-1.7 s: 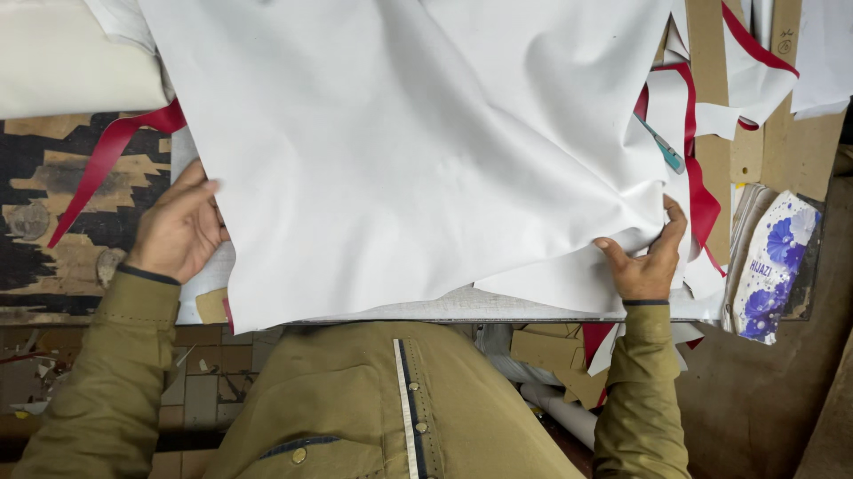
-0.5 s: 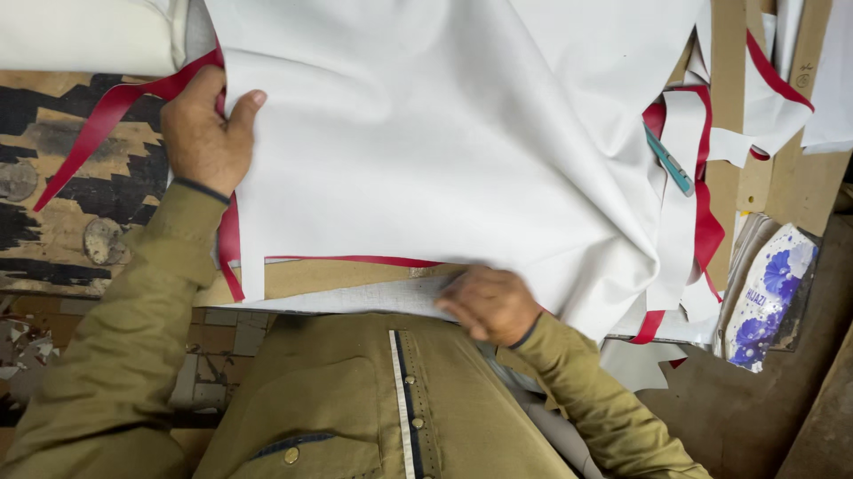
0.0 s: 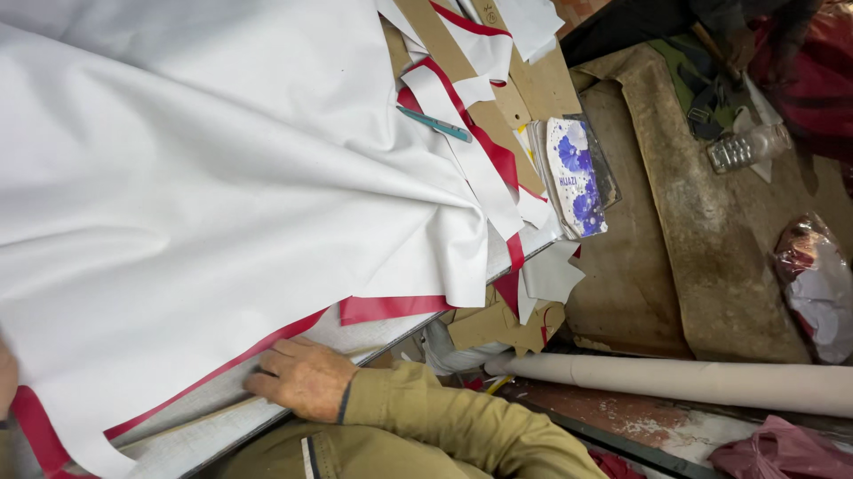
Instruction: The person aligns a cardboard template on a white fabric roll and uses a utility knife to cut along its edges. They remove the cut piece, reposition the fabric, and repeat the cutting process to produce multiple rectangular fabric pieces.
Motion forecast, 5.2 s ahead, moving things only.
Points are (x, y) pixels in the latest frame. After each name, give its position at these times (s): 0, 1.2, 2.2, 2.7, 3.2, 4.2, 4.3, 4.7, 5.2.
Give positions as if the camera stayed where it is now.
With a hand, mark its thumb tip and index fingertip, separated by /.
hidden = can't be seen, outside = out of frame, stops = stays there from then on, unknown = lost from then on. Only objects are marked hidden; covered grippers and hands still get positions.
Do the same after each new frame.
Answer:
large white fabric sheet with red backing: hidden (189, 244) (209, 133) (191, 188) stops
wide tapered cardboard template: hidden hidden hidden hidden outside outside outside outside (682, 45)
folded white paper sheets: (529, 24) (529, 24) (499, 4) outside outside outside stops
short cardboard strip marked FRA: (253, 399) (499, 156) stops
narrow cardboard strip with circled mark: (490, 20) (490, 20) (490, 20) outside hidden hidden hidden hidden hidden
long curved cardboard templates: hidden hidden hidden hidden (529, 55) (511, 20) (510, 25) (510, 25) (580, 37)
right hand: (273, 406)/(251, 389) (520, 266)/(519, 261) (513, 74)/(537, 68) (524, 55)/(532, 35) (525, 49)/(548, 18) (577, 30)/(583, 14) (547, 53)/(566, 28) (555, 36)/(560, 34) (656, 44)/(659, 38)

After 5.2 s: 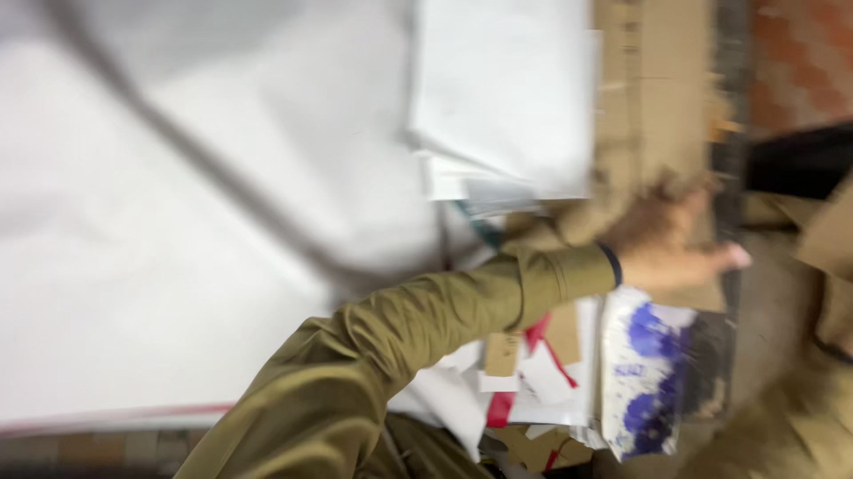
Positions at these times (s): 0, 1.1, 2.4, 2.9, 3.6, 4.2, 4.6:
large white fabric sheet with red backing: (200, 213) (251, 258) (142, 348) outside outside outside (74, 385)
wide tapered cardboard template: (829, 239) (134, 413) (115, 428) (127, 422) (88, 442) (74, 451) (77, 470)
long curved cardboard templates: (660, 146) outside stops
left hand: (719, 259)/(685, 185) outside outside outside outside outside outside
right hand: (794, 197)/(804, 189) (270, 368)/(276, 333) (274, 412)/(288, 379) (243, 453)/(253, 420) (258, 443)/(264, 416) (252, 442)/(255, 409) (388, 392)/(411, 386)

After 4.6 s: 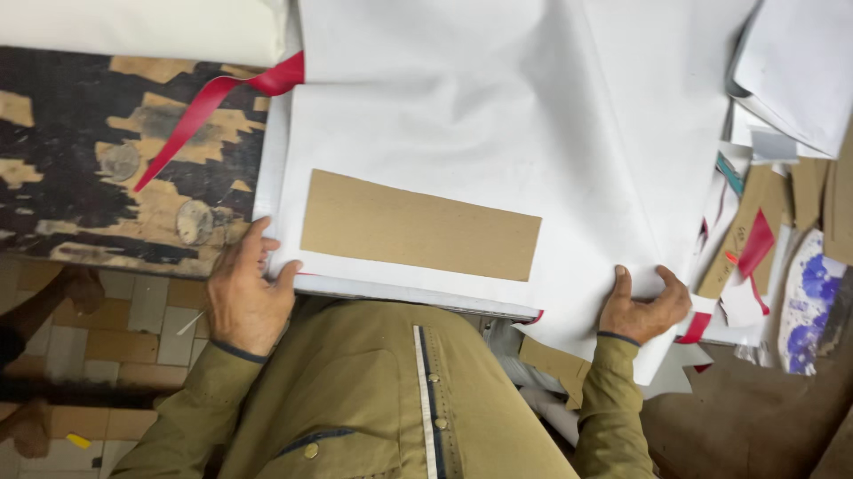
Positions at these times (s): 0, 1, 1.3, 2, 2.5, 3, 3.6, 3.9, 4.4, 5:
large white fabric sheet with red backing: (507, 146) (510, 140) (504, 130) (504, 133) (512, 122) (506, 128) (501, 138) stops
wide tapered cardboard template: (420, 228) (420, 228) (420, 228) (420, 228) (420, 228) (420, 228) (417, 229) (418, 205) (420, 187) (418, 180)
left hand: (301, 262)/(271, 214) (320, 135)/(290, 111) (307, 113)/(292, 107) (297, 170)/(261, 133) (331, 60)/(300, 32) (289, 58)/(304, 39) (320, 262)/(322, 169) (319, 235)/(313, 168) (323, 215)/(313, 160) (315, 214)/(302, 163)
right hand: (621, 271)/(658, 270) (506, 285)/(529, 243) (500, 283)/(523, 242) (496, 283)/(519, 244) (495, 288)/(520, 248) (493, 288)/(518, 249) (493, 281)/(528, 240) (493, 263)/(531, 226) (495, 248)/(524, 214) (510, 241)/(536, 210)

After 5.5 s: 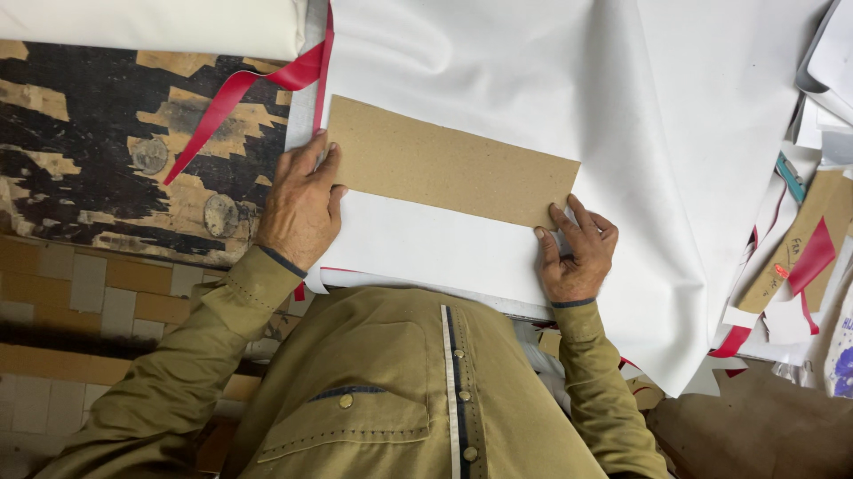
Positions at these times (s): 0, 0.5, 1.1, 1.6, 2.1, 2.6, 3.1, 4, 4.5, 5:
large white fabric sheet with red backing: (540, 126) (540, 126) (542, 108) (548, 109) (533, 114) stops
wide tapered cardboard template: (450, 162) (454, 165) (449, 162) (449, 162) (452, 160) (444, 173) (444, 174) (446, 189) (448, 200) (391, 230)
left hand: (344, 191)/(333, 145) (342, 193)/(331, 152) (325, 216)/(306, 210) (314, 205)/(310, 201) (345, 193)/(335, 142) (345, 200)/(334, 164) (345, 201)/(339, 170) (332, 219)/(326, 173) (323, 224)/(324, 187) (324, 248)/(322, 218)
right hand: (536, 231)/(554, 208) (536, 232)/(551, 212) (534, 233)/(552, 207) (535, 231)/(551, 206) (535, 232)/(554, 208) (526, 240)/(548, 220) (529, 240)/(550, 221) (528, 251)/(542, 232) (525, 258)/(537, 243) (524, 285)/(537, 267)

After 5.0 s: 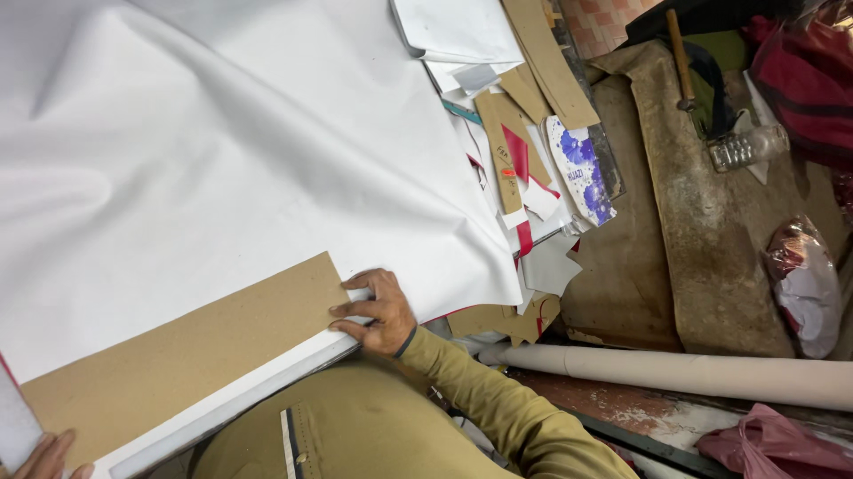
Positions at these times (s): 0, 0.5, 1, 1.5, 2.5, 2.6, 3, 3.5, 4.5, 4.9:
wide tapered cardboard template: (187, 353) (191, 339) (206, 313) (212, 305) (175, 325) (175, 325) (175, 325) (189, 325) (174, 324) (185, 318)
teal utility knife: (461, 112) (486, 128) (505, 122) (302, 312) hidden hidden hidden (286, 312) (331, 304) (344, 300)
left hand: (101, 421)/(80, 392) (91, 431)/(77, 400) (70, 414)/(55, 347) (65, 417)/(51, 345) (85, 355)/(155, 320) (83, 356)/(159, 319) (97, 341)/(155, 319) (64, 376)/(107, 321) (121, 394)/(118, 327) (131, 380)/(129, 333)
right hand: (337, 332)/(337, 311) (492, 133)/(493, 119) (518, 145)/(524, 136) (313, 312)/(321, 274) (99, 417)/(35, 420) (112, 417)/(45, 415) (134, 408)/(79, 394) (303, 323)/(305, 276) (338, 277)/(321, 297) (297, 292)/(315, 290)

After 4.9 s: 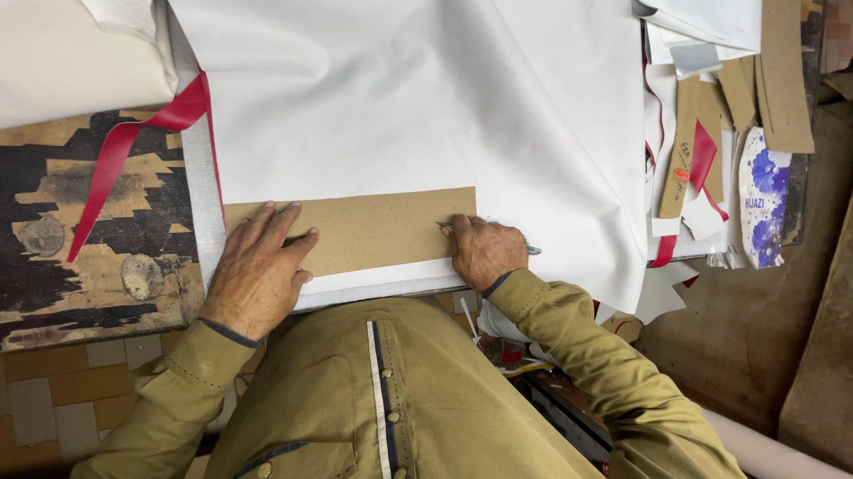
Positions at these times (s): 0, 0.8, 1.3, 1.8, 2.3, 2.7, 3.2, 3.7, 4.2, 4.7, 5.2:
wide tapered cardboard template: (352, 233) (347, 222) (347, 222) (347, 222) (347, 222) (347, 222) (347, 222) (347, 222) (347, 222) (371, 228) (362, 220)
teal utility knife: (513, 246) (509, 256) (242, 148) (174, 151) (197, 155) (174, 209) (375, 264) (403, 266) (511, 234) (497, 258) (492, 256)
left hand: (313, 277)/(315, 235) (334, 268)/(333, 232) (300, 289)/(292, 287) (283, 288)/(274, 282) (267, 297)/(259, 295) (201, 278)/(194, 266) (337, 246)/(334, 236) (381, 250)/(377, 238) (264, 252)/(237, 215) (253, 276)/(237, 235) (260, 277)/(242, 240)
right hand: (451, 229)/(465, 231) (447, 237)/(458, 235) (178, 190)/(154, 170) (134, 201)/(135, 196) (161, 212)/(164, 200) (187, 223)/(181, 204) (408, 278)/(386, 265) (429, 277)/(410, 288) (494, 241)/(494, 217) (481, 252)/(479, 232) (477, 248)/(476, 232)

